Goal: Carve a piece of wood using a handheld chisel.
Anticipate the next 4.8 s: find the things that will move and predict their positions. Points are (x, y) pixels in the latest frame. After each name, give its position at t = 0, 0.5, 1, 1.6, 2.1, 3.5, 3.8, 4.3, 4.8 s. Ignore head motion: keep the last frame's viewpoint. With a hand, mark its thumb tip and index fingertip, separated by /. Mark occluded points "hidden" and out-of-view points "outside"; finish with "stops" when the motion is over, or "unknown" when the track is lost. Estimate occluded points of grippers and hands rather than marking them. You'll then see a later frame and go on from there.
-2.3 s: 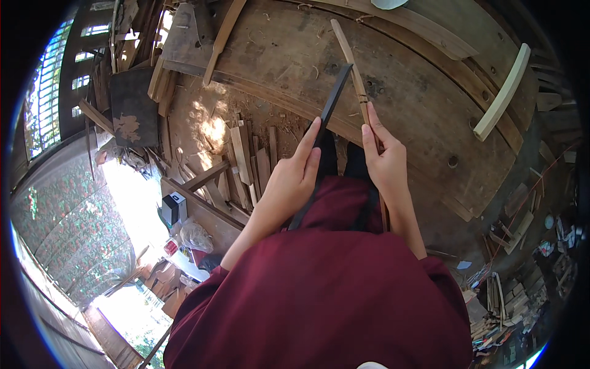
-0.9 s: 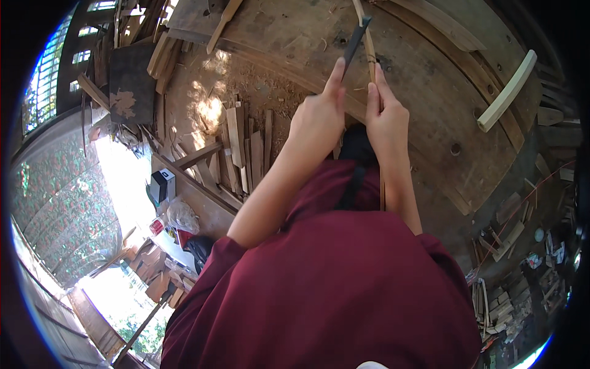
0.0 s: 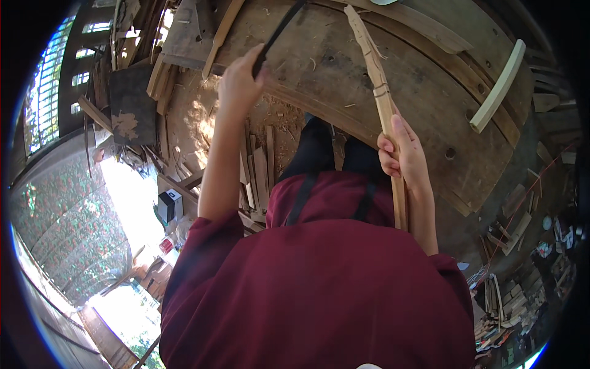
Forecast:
long chisel with dark wooden handle: (267, 46) (223, 35) (223, 35) (223, 35) (223, 35) (252, 35) (251, 57) (314, 58) (315, 42)
long curved wooden stick with black marks: (386, 114) (420, 113) (385, 103) (343, 129) (362, 145) (384, 138) (442, 117) (474, 93) (479, 68)
left hand: (263, 68)/(259, 46) (274, 35)/(300, 18) (295, 62)/(297, 49) (325, 58)/(331, 57) (335, 73)/(343, 76) (248, 51)/(243, 36) (254, 86)/(268, 51) (303, 106)/(328, 95) (332, 96)/(358, 94)
right hand: (396, 115)/(382, 102) (431, 113)/(412, 108) (395, 103)/(379, 96) (343, 132)/(343, 114) (365, 153)/(356, 134) (379, 150)/(377, 123) (442, 124)/(449, 128) (445, 70)/(470, 99) (441, 47)/(473, 73)

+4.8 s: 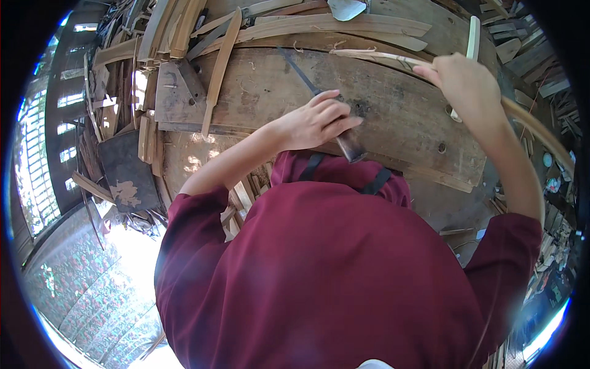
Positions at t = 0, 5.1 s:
long chisel with dark wooden handle: (318, 93) (357, 135)
left hand: (335, 131)/(358, 125) (189, 110)/(310, 65)

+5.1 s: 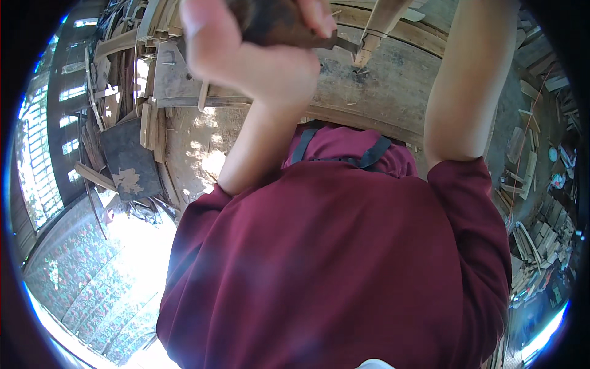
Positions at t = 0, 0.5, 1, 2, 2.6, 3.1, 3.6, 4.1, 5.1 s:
long chisel with dark wooden handle: (330, 41) (359, 45) (260, 73) (388, 63) (404, 74) (408, 75) (421, 92) (425, 81) (425, 59)
long curved wooden stick with black marks: hidden hidden (485, 99) (456, 106) (466, 91) (469, 95) (491, 92) stops
left hand: (156, 16)/outside outside (183, 78)/(194, 82) (458, 175)/(434, 164) (501, 212)/(477, 200) (500, 159)/(486, 162) (498, 160)/(485, 155) (488, 194)/(473, 188) (490, 136)/(478, 133)

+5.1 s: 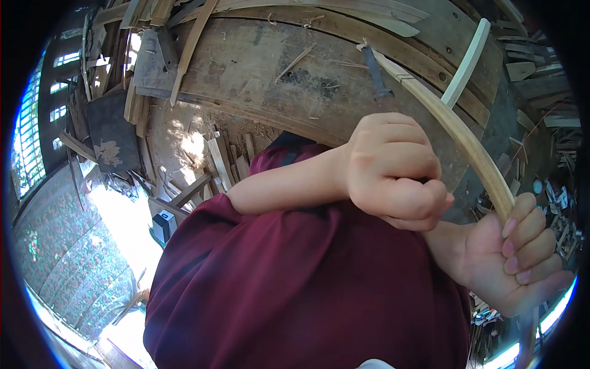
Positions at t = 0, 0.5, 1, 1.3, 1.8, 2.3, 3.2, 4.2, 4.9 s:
long chisel with dark wooden handle: (383, 94) (366, 73) (374, 96) (374, 85) (364, 60) (391, 86) (345, 85) (347, 63) (351, 92)
long curved wooden stick with black marks: (463, 136) (463, 129) (467, 134) (465, 131) (472, 131) (470, 134) (430, 144) (424, 138) (442, 141)
left hand: (440, 190)/(423, 187) (419, 152)/(403, 145) (430, 226)/(406, 216) (437, 198)/(410, 189) (445, 153)/(422, 138) (420, 244)/(396, 222) (381, 253)/(350, 209) (411, 175)/(378, 146) (390, 193)/(365, 176)
right hand: (559, 270)/(514, 290) (568, 258)/(525, 284) (543, 282)/(521, 279) (553, 288)/(528, 285) (556, 280)/(532, 283) (547, 291)/(525, 289) (458, 344)/(461, 301) (446, 342)/(458, 303) (502, 288)/(480, 288)

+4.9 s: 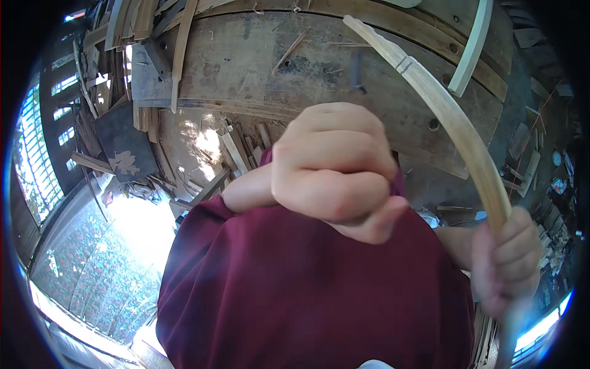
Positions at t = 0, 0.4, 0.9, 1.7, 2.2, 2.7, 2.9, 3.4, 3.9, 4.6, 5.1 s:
long chisel with dark wooden handle: (357, 89) (274, 87) (260, 58) (225, 66) (225, 66) (265, 59) (256, 84) (258, 108) (241, 114) (266, 89) (270, 99)
long curved wooden stick with black marks: (461, 129) (451, 107) (426, 90) (403, 78) (377, 100) (379, 99) (375, 79) (325, 70) (328, 71) (322, 72) (325, 86)
left hand: (407, 205)/(379, 188) (213, 120)/(210, 112) (223, 73)/(201, 69) (296, 60)/(283, 52) (277, 57)/(270, 50) (258, 75)/(246, 59) (256, 107)/(240, 103) (270, 134)/(252, 129) (254, 133)/(240, 125) (286, 127)/(266, 94) (289, 136)/(270, 103)
right hand: (518, 294)/(498, 288) (518, 161)/(507, 154) (468, 122)/(465, 116) (462, 109)/(456, 127) (375, 108)/(391, 102) (377, 112)/(379, 111) (366, 92)/(363, 79) (317, 69)/(315, 57) (324, 66)/(318, 58) (317, 63)/(313, 58) (322, 76)/(315, 73)

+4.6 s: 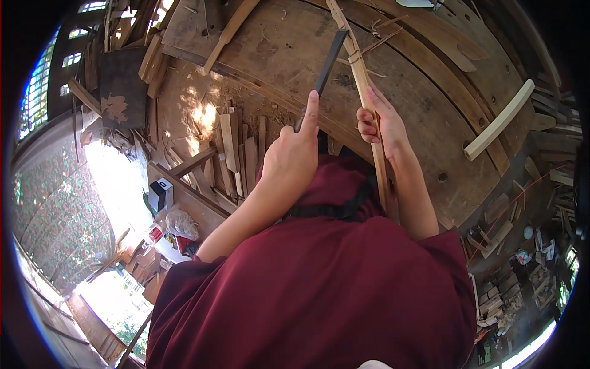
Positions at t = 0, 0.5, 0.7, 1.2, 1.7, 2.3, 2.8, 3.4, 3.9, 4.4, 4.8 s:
long chisel with dark wooden handle: (317, 90) (319, 102) (322, 105) (331, 104) (308, 54) (320, 106) (332, 98) (328, 39) (336, 87) (344, 79) (344, 51)
long curved wooden stick with black marks: (366, 96) (364, 110) (368, 111) (370, 110) (366, 117) (371, 118) (371, 113) (354, 121) (382, 118) (380, 116) (376, 120)
left hand: (315, 133)/(310, 94) (316, 144)/(311, 105) (318, 148)/(314, 110) (324, 151)/(321, 110) (306, 99)/(302, 60) (308, 148)/(312, 107) (309, 145)/(321, 101) (312, 82)/(318, 47) (323, 125)/(324, 86) (332, 121)/(331, 84) (336, 88)/(336, 54)
right hand: (369, 87)/(360, 79) (368, 100)/(357, 93) (372, 101)/(361, 93) (377, 101)/(363, 101) (374, 116)/(360, 111) (381, 112)/(365, 109) (381, 109)/(364, 111) (367, 116)/(360, 137) (385, 120)/(377, 106) (376, 123)/(378, 106) (375, 125)/(374, 109)

